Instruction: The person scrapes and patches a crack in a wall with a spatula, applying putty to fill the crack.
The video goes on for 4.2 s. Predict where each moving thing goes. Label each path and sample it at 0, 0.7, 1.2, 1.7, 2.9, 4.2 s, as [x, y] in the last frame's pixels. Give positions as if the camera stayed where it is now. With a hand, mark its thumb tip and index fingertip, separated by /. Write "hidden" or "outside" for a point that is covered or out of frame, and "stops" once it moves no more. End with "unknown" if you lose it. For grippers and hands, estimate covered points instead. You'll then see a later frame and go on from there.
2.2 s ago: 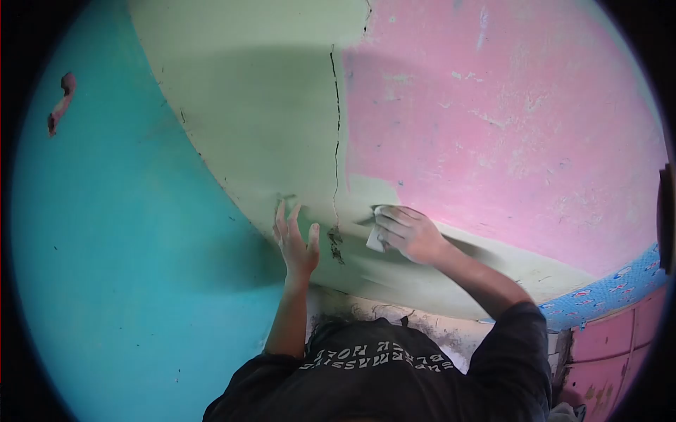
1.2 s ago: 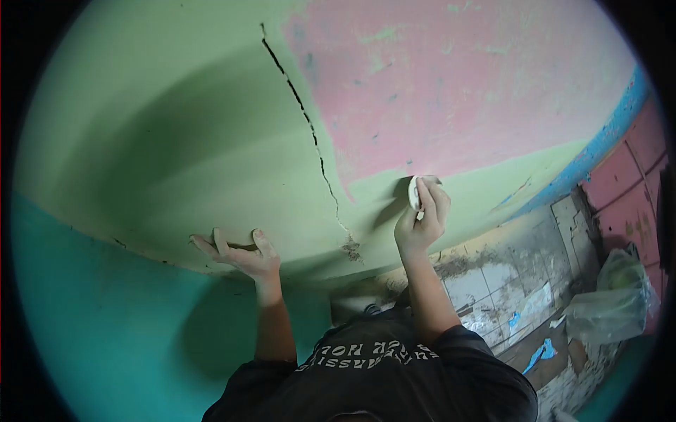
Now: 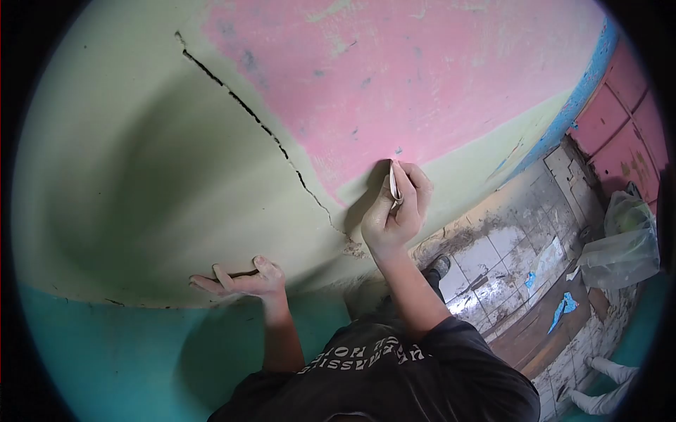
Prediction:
folded sandpaper piece, white and brown: [394, 185] [385, 186] [411, 187] [401, 184] [386, 195] [377, 180]
right hand: [389, 190]/[394, 162] [383, 188]/[386, 164] [405, 192]/[411, 171] [393, 186]/[400, 167] [394, 199]/[395, 178] [375, 188]/[381, 164]

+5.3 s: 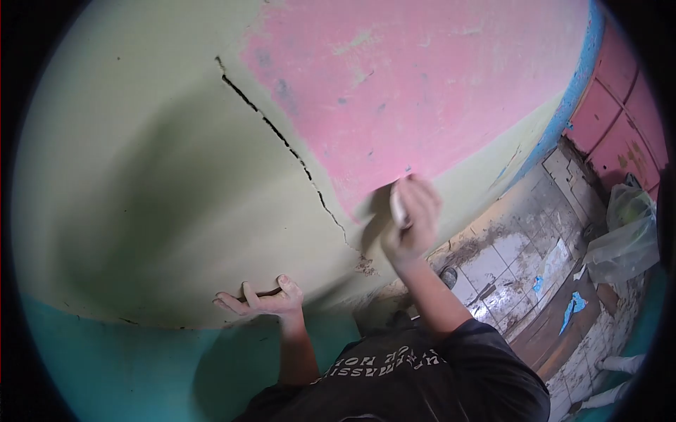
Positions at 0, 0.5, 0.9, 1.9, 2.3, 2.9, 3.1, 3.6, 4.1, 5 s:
folded sandpaper piece, white and brown: [398, 205] [391, 210] [377, 217] [369, 224] [393, 206] [363, 225] [395, 207] [398, 206] [382, 216] [391, 212]
right hand: [390, 204]/[392, 187] [384, 214]/[391, 191] [379, 225]/[377, 202] [377, 224]/[368, 210] [375, 215]/[379, 201] [363, 233]/[365, 211] [373, 216]/[376, 201] [372, 225]/[375, 203] stops

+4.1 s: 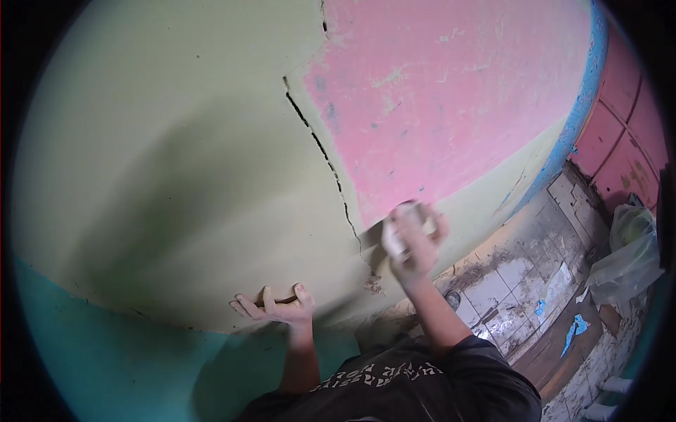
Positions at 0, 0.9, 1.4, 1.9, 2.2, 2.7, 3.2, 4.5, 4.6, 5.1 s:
folded sandpaper piece, white and brown: [396, 232] [404, 228] [391, 235] [388, 235] [405, 228] [373, 238] [382, 229] [379, 236] [400, 202] [378, 237]
right hand: [392, 235]/[393, 219] [389, 236]/[394, 217] [385, 235]/[394, 222] [388, 241]/[383, 225] [383, 241]/[381, 224] [370, 243]/[372, 228] [388, 228]/[389, 222] [384, 237]/[384, 232] [398, 204]/[406, 201] [388, 242]/[393, 241]

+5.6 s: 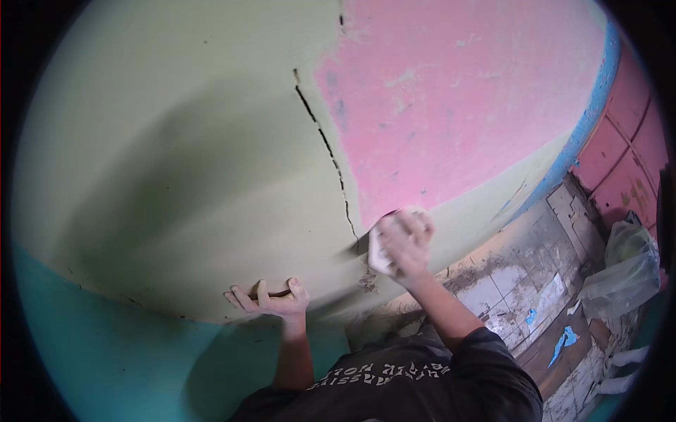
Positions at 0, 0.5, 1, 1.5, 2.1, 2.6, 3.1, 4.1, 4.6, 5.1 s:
folded sandpaper piece, white and brown: [381, 245] [418, 226] [426, 223] [395, 237] [407, 231] [391, 240] [420, 221] [450, 211] [447, 221] [404, 224]
left hand: [290, 279]/[257, 278] [290, 278]/[258, 279] [290, 278]/[257, 278] [290, 279]/[258, 278] [291, 279]/[260, 278] [291, 279]/[259, 279] [291, 280]/[261, 278] [289, 280]/[259, 280] [268, 282]/[231, 284] [271, 277]/[235, 278]
right hand: [374, 253]/[380, 238] [406, 225]/[407, 219] [415, 226]/[417, 212] [398, 237]/[395, 224] [404, 233]/[406, 217] [399, 236]/[395, 221] [417, 225]/[418, 214] [460, 205]/[449, 192] [439, 223]/[448, 216] [400, 231]/[399, 217]

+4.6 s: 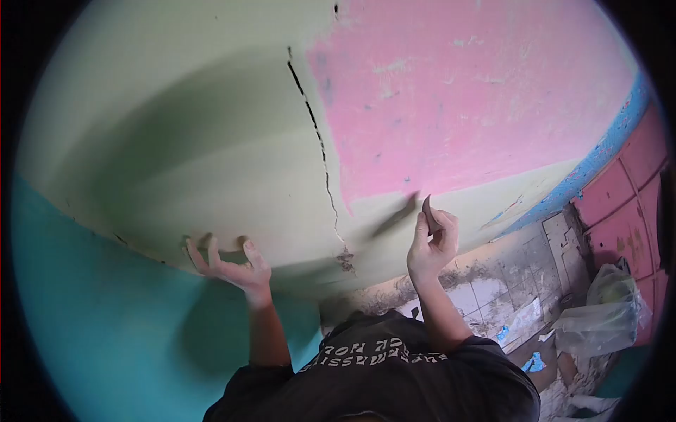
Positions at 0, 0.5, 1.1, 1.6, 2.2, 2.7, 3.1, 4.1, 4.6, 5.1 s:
folded sandpaper piece, white and brown: [429, 215] [385, 210] [355, 213] [391, 205] [355, 215] [386, 205] [392, 206] [366, 210] [375, 206] [394, 203]
left hand: [245, 239]/[211, 236] [250, 236]/[216, 232] [248, 241]/[221, 232] [248, 240]/[222, 233] [249, 242]/[223, 233] [248, 243]/[223, 233] [248, 243]/[225, 235] [249, 244]/[224, 235] [248, 244]/[224, 234] [249, 244]/[228, 237]
right hand: [420, 216]/[430, 210] [381, 215]/[382, 202] [361, 216]/[360, 208] [387, 213]/[386, 199] [359, 225]/[354, 214] [387, 213]/[390, 198] [393, 214]/[396, 198] [377, 221]/[374, 204] [376, 215]/[378, 200] [397, 212]/[399, 199]

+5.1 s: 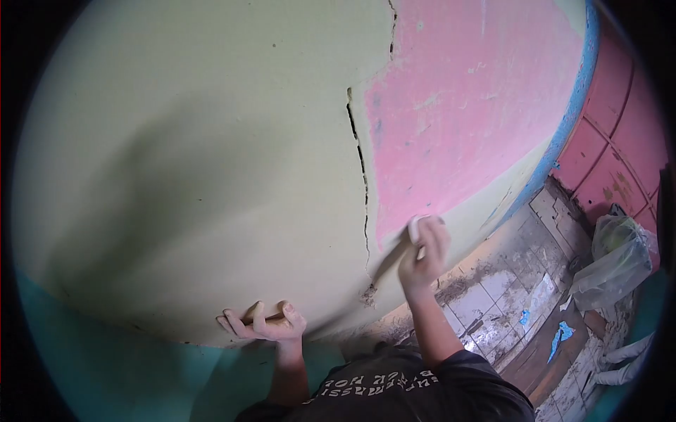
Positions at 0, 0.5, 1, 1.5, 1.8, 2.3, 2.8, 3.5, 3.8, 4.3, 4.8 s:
folded sandpaper piece, white and brown: [416, 228] [410, 230] [414, 227] [417, 239] [431, 237] [393, 242] [391, 241] [393, 242] [378, 253] [376, 256] [396, 240]
right hand: [420, 236]/[420, 223] [412, 237]/[410, 225] [408, 240]/[407, 227] [412, 246]/[415, 232] [439, 239]/[436, 225] [404, 250]/[392, 239] [401, 249]/[390, 236] [396, 252]/[392, 238] [388, 261]/[376, 248] [381, 265]/[377, 252] [380, 251]/[389, 238]

